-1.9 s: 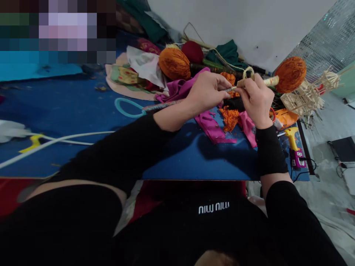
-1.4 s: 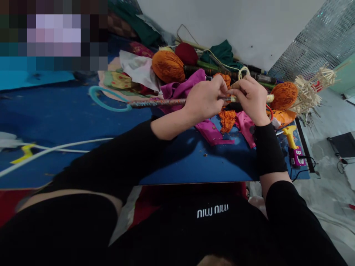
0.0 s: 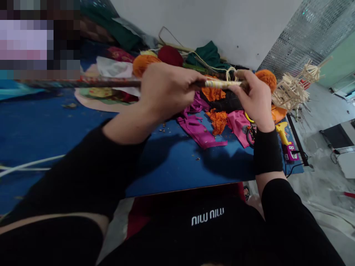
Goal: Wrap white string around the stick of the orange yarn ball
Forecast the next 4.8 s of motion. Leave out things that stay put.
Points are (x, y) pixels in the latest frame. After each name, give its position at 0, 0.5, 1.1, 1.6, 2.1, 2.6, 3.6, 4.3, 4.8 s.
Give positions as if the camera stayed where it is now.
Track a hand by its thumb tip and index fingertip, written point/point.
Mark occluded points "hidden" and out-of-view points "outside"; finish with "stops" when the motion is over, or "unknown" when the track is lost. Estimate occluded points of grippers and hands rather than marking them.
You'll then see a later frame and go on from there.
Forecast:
stick with orange yarn ball and blue loop: (206, 83) (197, 72) (194, 74) (196, 76) (209, 74) (210, 83) (216, 100) (212, 92) (189, 80)
white string: (231, 74) (234, 82) (237, 90) (233, 102) (217, 87) (214, 90) (227, 107) (230, 106) (240, 97)
left hand: (201, 86)/(207, 80) (193, 74)/(200, 66) (184, 77)/(195, 76) (195, 82)/(198, 75) (208, 84)/(208, 75) (208, 90)/(210, 85) (209, 103)/(215, 93) (207, 94)/(214, 92) (184, 79)/(191, 75)

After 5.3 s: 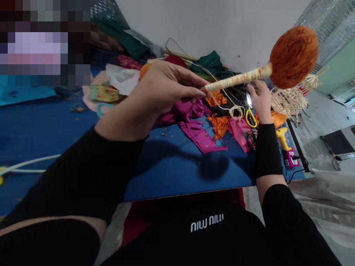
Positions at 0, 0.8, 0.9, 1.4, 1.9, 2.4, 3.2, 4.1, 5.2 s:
stick with orange yarn ball and blue loop: (205, 89) (212, 88) (215, 88) (216, 88) (221, 92) (218, 89) (216, 94) (223, 106) (198, 79)
white string: (236, 112) (218, 92) (217, 92) (218, 86) (219, 85) (218, 84) (218, 87) (231, 112) hidden
left hand: (207, 94)/(210, 87) (212, 95)/(213, 87) (213, 95)/(213, 89) (214, 96)/(217, 89) (217, 99)/(221, 92) (214, 93)/(218, 94) (213, 97)/(218, 98) (219, 107)/(224, 107) (196, 84)/(201, 75)
right hand: (243, 83)/(241, 85) (217, 93)/(217, 103) (216, 94)/(216, 103) (219, 87)/(218, 94) (224, 82)/(228, 99) (221, 85)/(224, 96) (220, 96)/(218, 98) (224, 95)/(226, 101) unknown

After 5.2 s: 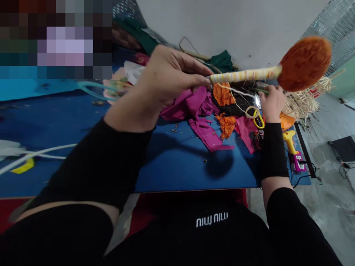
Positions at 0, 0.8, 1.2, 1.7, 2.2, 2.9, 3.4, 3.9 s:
stick with orange yarn ball and blue loop: (211, 79) (220, 83) (224, 90) (226, 102) (229, 107) (229, 108) (209, 78) (202, 73)
white string: hidden (229, 90) (228, 97) (237, 113) (244, 120) (245, 121) (252, 113) (280, 93)
left hand: (208, 83)/(214, 75) (219, 93)/(221, 89) (220, 95)/(225, 92) (223, 103)/(228, 104) (221, 107)/(228, 98) (224, 107)/(233, 106) (202, 78)/(208, 72) (197, 76)/(204, 68)

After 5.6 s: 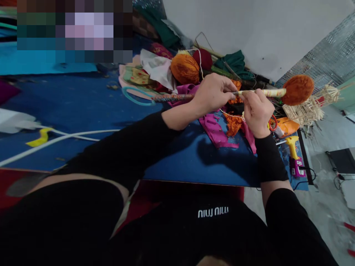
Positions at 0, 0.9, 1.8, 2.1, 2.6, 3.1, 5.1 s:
stick with orange yarn ball and blue loop: (236, 94) (238, 105) (228, 79) (233, 77) (230, 74) (234, 90) (236, 86)
white string: (242, 116) (248, 117) (264, 116) (255, 111) (238, 86) (238, 96) (256, 124)
left hand: (233, 96)/(238, 94) (236, 104)/(242, 104) (227, 84)/(231, 77) (232, 85)/(235, 77) (231, 83)/(233, 75) (232, 95)/(233, 92) (232, 92)/(237, 86)
right hand: (243, 95)/(237, 99) (243, 98)/(241, 98) (278, 93)/(279, 94) (264, 90)/(260, 88) (238, 88)/(235, 100) (240, 93)/(236, 97) (277, 91)/(274, 94)

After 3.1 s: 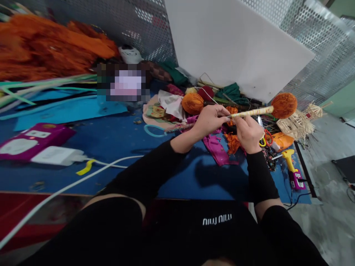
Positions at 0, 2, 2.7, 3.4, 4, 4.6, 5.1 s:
stick with orange yarn ball and blue loop: (231, 116) (232, 114) (228, 107) (233, 115) (234, 124) (233, 129) (222, 109)
white string: (234, 121) (253, 141) (235, 119) (235, 122) (246, 138) (249, 142) (252, 142)
left hand: (230, 120)/(230, 118) (229, 119)/(233, 114) (227, 115)/(229, 110) (229, 120)/(234, 116) (226, 125)/(233, 119) (228, 128)/(237, 128) (219, 110)/(222, 106)
right hand: (235, 119)/(233, 121) (268, 112)/(266, 113) (237, 114)/(234, 121) (237, 116)/(233, 118) (238, 117)/(235, 119) (237, 122)/(232, 124) (267, 114)/(268, 114)

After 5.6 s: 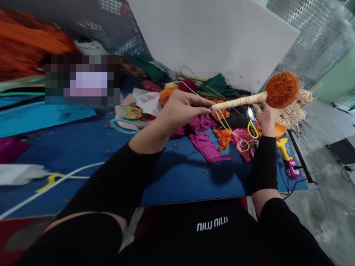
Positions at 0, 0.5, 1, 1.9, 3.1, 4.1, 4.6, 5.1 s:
stick with orange yarn ball and blue loop: (212, 108) (211, 98) (217, 105) (222, 121) (207, 105) (213, 99) (216, 106) (221, 117)
white string: (232, 122) (218, 107) (222, 115) (242, 144) (245, 128) (218, 108) (223, 117) (229, 121)
left hand: (212, 112)/(215, 106) (211, 104)/(214, 98) (215, 110)/(219, 107) (218, 120)/(225, 116) (207, 108)/(211, 105) (211, 104)/(216, 98) (215, 111)/(220, 108) (214, 118)/(221, 110)

